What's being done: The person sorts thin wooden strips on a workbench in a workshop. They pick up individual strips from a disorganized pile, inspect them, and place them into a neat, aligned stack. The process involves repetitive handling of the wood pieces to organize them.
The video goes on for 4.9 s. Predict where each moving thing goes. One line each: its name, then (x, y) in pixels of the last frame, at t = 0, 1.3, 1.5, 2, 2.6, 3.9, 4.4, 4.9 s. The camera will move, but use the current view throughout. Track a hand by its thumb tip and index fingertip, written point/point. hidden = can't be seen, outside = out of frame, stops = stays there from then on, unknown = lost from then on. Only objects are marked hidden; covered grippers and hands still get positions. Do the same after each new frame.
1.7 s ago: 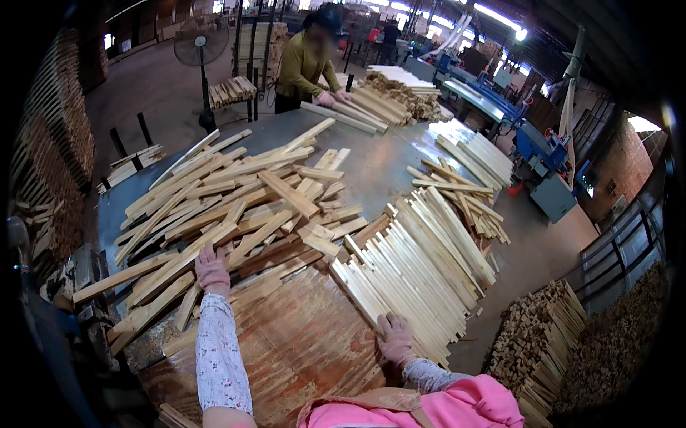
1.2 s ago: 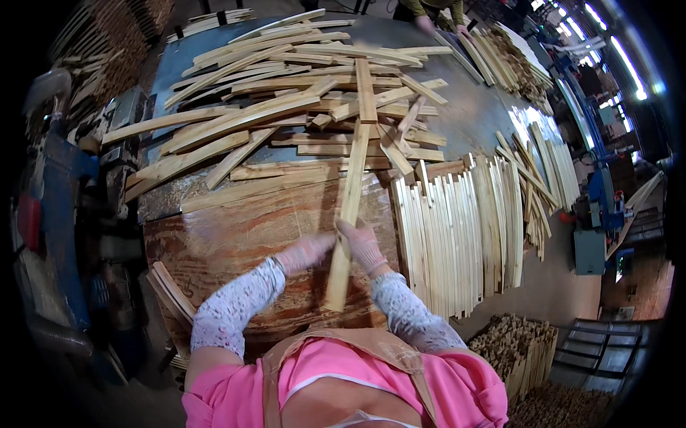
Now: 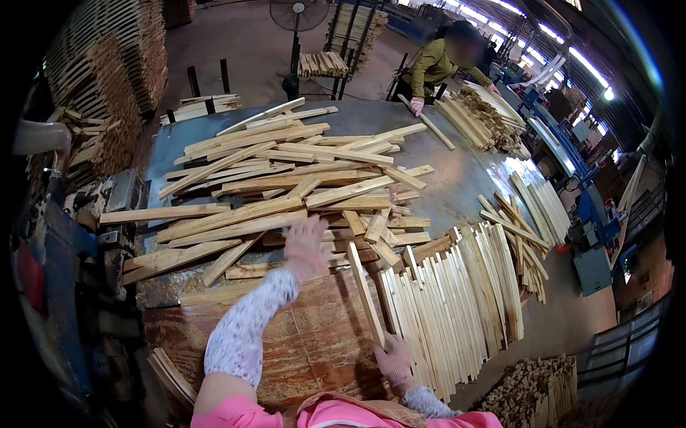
pale wooden strip: (366, 294) (384, 326) (384, 326) hidden hidden hidden hidden hidden
pale wooden strip: hidden (360, 311) (373, 328) (367, 326) hidden hidden hidden hidden
pair of pale wooden strips: (238, 228) (238, 228) (238, 228) (193, 244) (198, 368) (233, 395) (268, 351) (316, 352)
long pale wooden strip: (230, 217) (230, 217) (230, 217) (230, 217) (230, 217) (230, 217) (230, 217) (278, 233)
left hand: (331, 246)/(323, 224) (336, 321)/(341, 325) (280, 231)/(296, 243) (257, 204)/(267, 205) (247, 349)/(257, 351) (271, 376)/(255, 370) (301, 368)/(282, 360) (324, 379)/(303, 365)
right hand: (374, 346)/(381, 332) (372, 343)/(371, 331) (388, 371)/(393, 360) (357, 280)/(359, 258) (323, 256)/(323, 235) (379, 338)/(388, 331) (387, 350)/(390, 331) (319, 297)/(325, 266)

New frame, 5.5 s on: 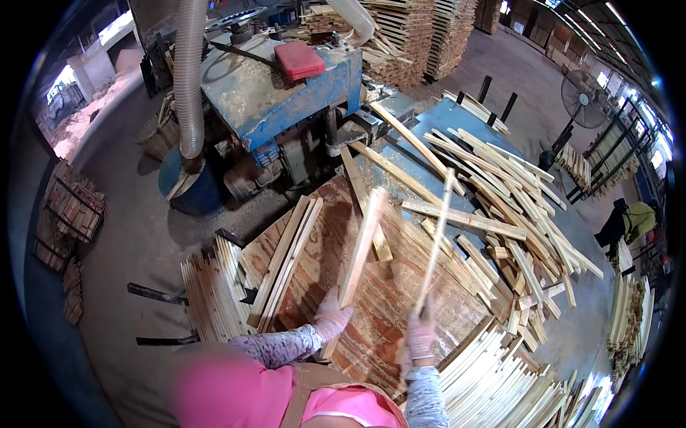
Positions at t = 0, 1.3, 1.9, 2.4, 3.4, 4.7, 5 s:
pair of pale wooden strips: (355, 267) (350, 257) (340, 254) stops
long pale wooden strip: (435, 244) (359, 258) (346, 258) stops
tan wooden strip: (362, 198) (366, 259) (351, 261) stops
flat wooden strip: (463, 218) (463, 218) (461, 220) (439, 200) (431, 159) (360, 264) (358, 262)
long pale wooden strip: (416, 144) (416, 144) (416, 144) (416, 144) (408, 145) (356, 259) (356, 258)
tan wooden strip: (397, 174) (397, 174) (397, 174) (397, 174) (397, 174) (352, 296) (352, 288)
left hand: (352, 305)/(338, 287) (365, 282)/(337, 266) (362, 288)/(331, 263) (359, 293)/(329, 267) (358, 298)/(339, 273) (359, 290)/(335, 262) (353, 301)/(339, 268)
right hand: (414, 306)/(427, 291) (360, 345)/(365, 335) (475, 245)/(478, 236) (444, 214)/(449, 198) (441, 189)/(449, 174) (350, 314)/(360, 309) (458, 277)/(470, 262)

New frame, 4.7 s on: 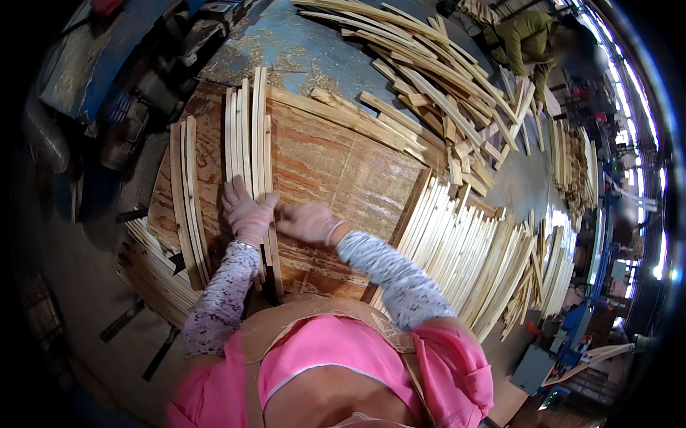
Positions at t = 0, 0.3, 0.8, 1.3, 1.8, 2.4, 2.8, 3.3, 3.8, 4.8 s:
pair of pale wooden strips: (233, 171) (233, 171) (233, 171) (233, 171) (233, 171) (233, 171) (233, 171) (233, 171) (233, 171) (253, 197)
long pale wooden strip: (240, 171) (240, 171) (240, 171) (240, 171) (240, 171) (240, 171) (240, 171) (240, 171) (240, 171) (263, 194)
tan wooden strip: (248, 171) (248, 171) (248, 171) (248, 171) (248, 171) (248, 171) (248, 171) (248, 171) (248, 171) (270, 193)
flat wooden strip: (262, 166) (259, 164) (259, 164) (259, 164) (259, 164) (259, 164) (259, 164) (259, 164) (259, 164) (265, 192)
long pale wooden strip: (255, 163) (254, 161) (254, 161) (254, 161) (254, 161) (254, 161) (254, 161) (254, 161) (254, 161) (272, 190)
wide tan wooden strip: (338, 118) (335, 115) (329, 161) (293, 167) (293, 167) (271, 193) (264, 189) (264, 189) (264, 189) (279, 200)
light wooden strip: (402, 120) (402, 120) (402, 120) (403, 120) (335, 134) (307, 185) (277, 195) (274, 186) (274, 186) (279, 199)
knotty wooden strip: (370, 124) (370, 124) (370, 124) (370, 124) (370, 124) (370, 124) (370, 124) (376, 121) (389, 91) (310, 184)
left hand: (274, 194)/(235, 176) (274, 207)/(242, 180) (274, 200)/(240, 180) (279, 206)/(241, 183) (277, 210)/(246, 183) (263, 196)/(234, 176) (276, 204)/(242, 180) (273, 208)/(239, 185) (270, 202)/(241, 183) (252, 187)/(241, 174)
right hand: (277, 226)/(286, 212) (377, 138)/(385, 118) (312, 229)/(313, 217) (409, 135)/(419, 121) (322, 108)/(334, 101) (289, 161)/(310, 140) (297, 174)/(300, 160) (385, 129)/(391, 119) (344, 38)/(347, 16) (301, 224)/(323, 193)

